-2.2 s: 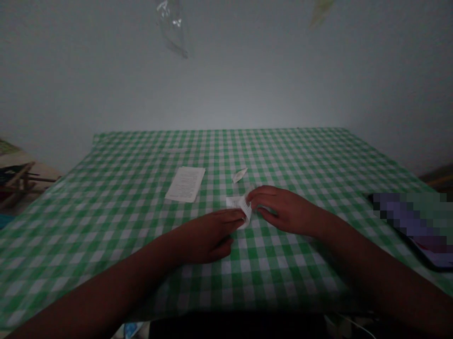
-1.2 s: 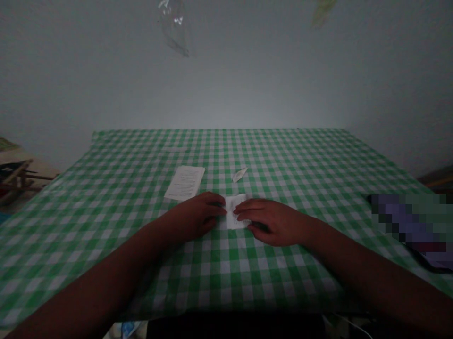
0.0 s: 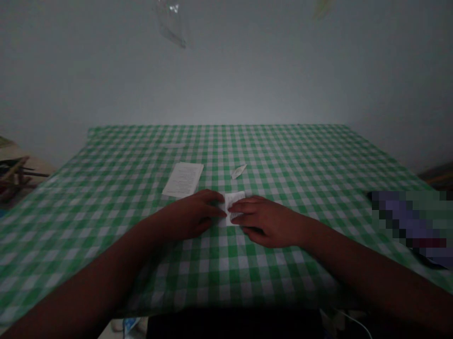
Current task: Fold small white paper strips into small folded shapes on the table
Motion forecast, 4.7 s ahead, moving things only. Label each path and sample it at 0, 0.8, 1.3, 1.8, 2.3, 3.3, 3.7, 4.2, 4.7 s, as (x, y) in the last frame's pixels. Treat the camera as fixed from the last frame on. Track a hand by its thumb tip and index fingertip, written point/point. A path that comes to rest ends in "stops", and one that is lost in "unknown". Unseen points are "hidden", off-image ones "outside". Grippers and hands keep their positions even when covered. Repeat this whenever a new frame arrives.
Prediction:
left hand: (208, 221)/(226, 219) (205, 225)/(226, 225) (208, 215)/(223, 214) (211, 214)/(229, 208) (212, 216)/(232, 207) (227, 208)/(233, 203) (226, 209)/(234, 203) (231, 210)/(234, 203) (229, 218)/(234, 203)
right hand: (246, 232)/(230, 226) (246, 234)/(231, 227) (246, 233)/(231, 226) (245, 233)/(230, 227) (247, 213)/(239, 211) (254, 199)/(243, 196) (255, 206)/(245, 206) (259, 215)/(248, 221) (261, 217)/(249, 224)

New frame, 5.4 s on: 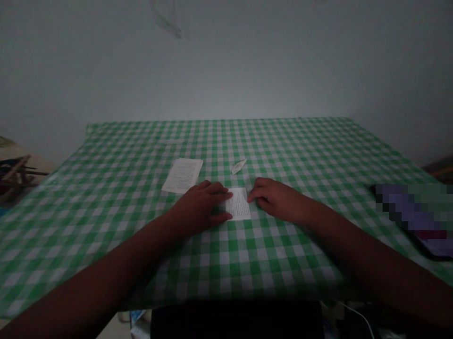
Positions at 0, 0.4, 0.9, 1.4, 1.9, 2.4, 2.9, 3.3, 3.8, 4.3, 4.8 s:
left hand: (229, 217)/(235, 197) (230, 217)/(235, 197) (230, 217)/(235, 198) (229, 217)/(235, 198) (236, 216)/(235, 197) (236, 216)/(235, 197) (236, 216)/(235, 197) (236, 217)/(235, 197) (238, 218)/(235, 198) stops
right hand: (258, 199)/(248, 203) (250, 205)/(250, 206) (250, 203)/(251, 202) (251, 214)/(254, 209) (250, 209)/(249, 212) (250, 204)/(251, 209) (250, 202)/(252, 208) (255, 219)/(255, 226) (253, 202)/(253, 205) (249, 187)/(248, 189) (248, 190)/(250, 192)

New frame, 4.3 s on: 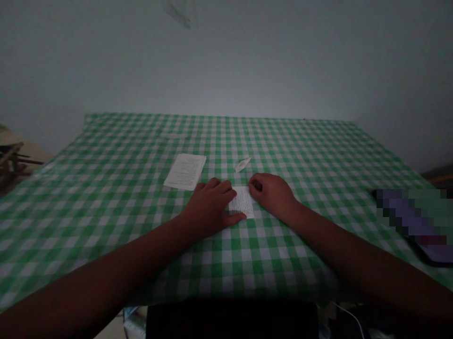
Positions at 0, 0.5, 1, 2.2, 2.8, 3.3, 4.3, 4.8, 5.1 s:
left hand: (243, 217)/(237, 197) (241, 217)/(237, 198) (241, 217)/(236, 197) (241, 217)/(236, 197) (241, 216)/(237, 197) (241, 217)/(236, 197) (235, 207)/(236, 197) stops
right hand: (251, 186)/(250, 188) (250, 189)/(252, 190) (254, 207)/(255, 200) (252, 200)/(249, 199) (251, 203)/(249, 197) (251, 188)/(251, 188) (258, 187)/(260, 190) (255, 210)/(251, 206) (254, 220)/(250, 206)

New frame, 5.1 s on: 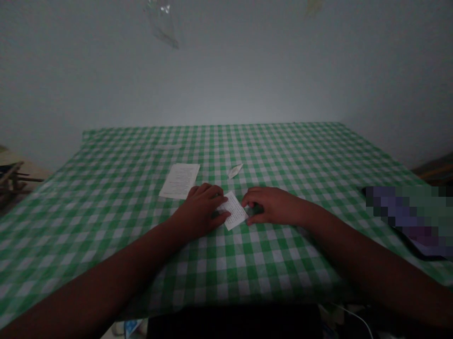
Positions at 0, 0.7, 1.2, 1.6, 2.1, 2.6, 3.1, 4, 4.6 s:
small white printed paper piece: (232, 210) (229, 205) (229, 210) (229, 209) (230, 213) (235, 217) stops
left hand: (228, 215)/(229, 202) (228, 213)/(230, 202) (229, 213)/(229, 199) (221, 200)/(220, 189) (228, 206)/(231, 204) (233, 217)/(238, 206) (232, 212)/(233, 204) (233, 210)/(233, 211) (231, 209)/(231, 210)
right hand: (249, 226)/(245, 211) (243, 210)/(241, 210) (244, 215)/(240, 214) (246, 219)/(239, 219) (239, 218)/(237, 217) (237, 209)/(239, 205) (236, 211)/(237, 209) (236, 212)/(237, 216) (238, 212)/(238, 214)

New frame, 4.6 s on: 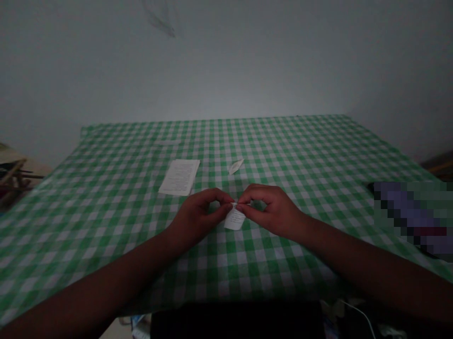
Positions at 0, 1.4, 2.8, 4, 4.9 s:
small white printed paper piece: (235, 216) (234, 209) (235, 198) (229, 193) (235, 200)
left hand: (231, 206)/(231, 207) (227, 208)/(229, 208) (225, 204)/(226, 205) (213, 195)/(215, 197) (220, 218)/(235, 214)
right hand: (238, 208)/(238, 210) (239, 211)/(238, 213) (244, 208)/(240, 204) (254, 184)/(252, 183) (246, 213)/(245, 212)

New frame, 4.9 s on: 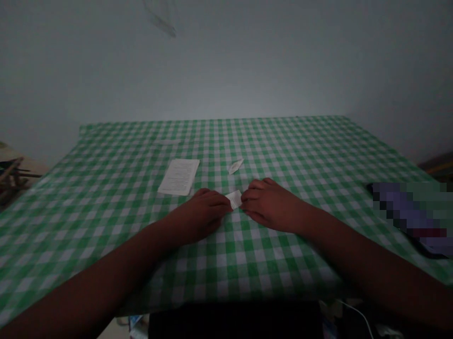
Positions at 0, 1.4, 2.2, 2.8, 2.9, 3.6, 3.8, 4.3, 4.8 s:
left hand: (220, 218)/(234, 214) (227, 210)/(231, 210) (226, 208)/(228, 205) (222, 203)/(224, 197) (227, 204)/(228, 202) (226, 204)/(225, 209) stops
right hand: (246, 213)/(245, 212) (240, 211)/(239, 207) (233, 210)/(236, 212) (243, 199)/(243, 201) (243, 200)/(242, 202) (252, 190)/(251, 191) (250, 194)/(248, 193) (238, 206)/(240, 208) (249, 194)/(247, 194)

